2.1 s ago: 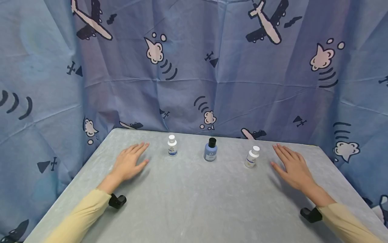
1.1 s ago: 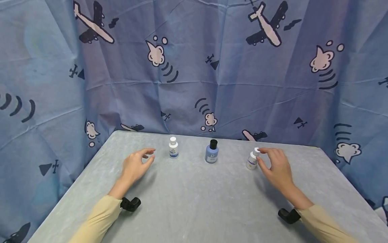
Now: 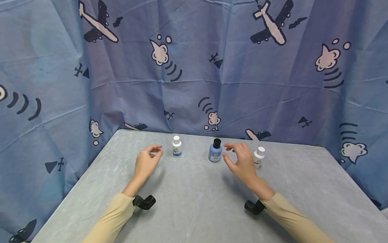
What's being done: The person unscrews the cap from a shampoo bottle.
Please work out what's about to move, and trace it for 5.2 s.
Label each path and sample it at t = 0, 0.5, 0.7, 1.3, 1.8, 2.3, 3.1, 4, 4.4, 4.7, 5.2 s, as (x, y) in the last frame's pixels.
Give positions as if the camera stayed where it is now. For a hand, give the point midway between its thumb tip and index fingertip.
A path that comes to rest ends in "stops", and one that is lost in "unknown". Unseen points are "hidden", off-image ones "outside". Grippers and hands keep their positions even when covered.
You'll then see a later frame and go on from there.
left hand: (169, 148) (173, 148) (174, 148) (176, 146) (180, 144) (183, 145) (183, 145) stops
right hand: (230, 149) (216, 148) (210, 148) (199, 142) (195, 140) (195, 140) (194, 141) (193, 142) (191, 141) stops

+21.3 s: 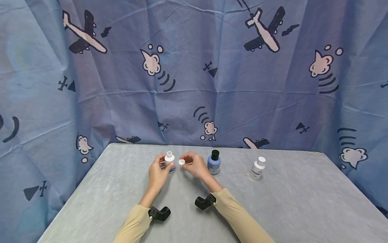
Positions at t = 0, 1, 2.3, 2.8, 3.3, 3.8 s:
left hand: (177, 159) (176, 159) (175, 159) (174, 162) (182, 166) (194, 171)
right hand: (187, 163) (188, 166) (187, 167) (189, 166) (195, 167) (208, 168)

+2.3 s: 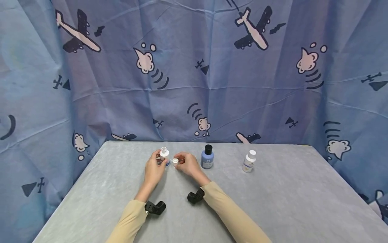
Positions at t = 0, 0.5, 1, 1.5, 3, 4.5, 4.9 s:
left hand: (170, 154) (169, 158) (177, 161) (188, 165) (210, 158) (214, 156) (215, 157)
right hand: (182, 162) (184, 161) (189, 162) (201, 162) (224, 154) (218, 148) (216, 148)

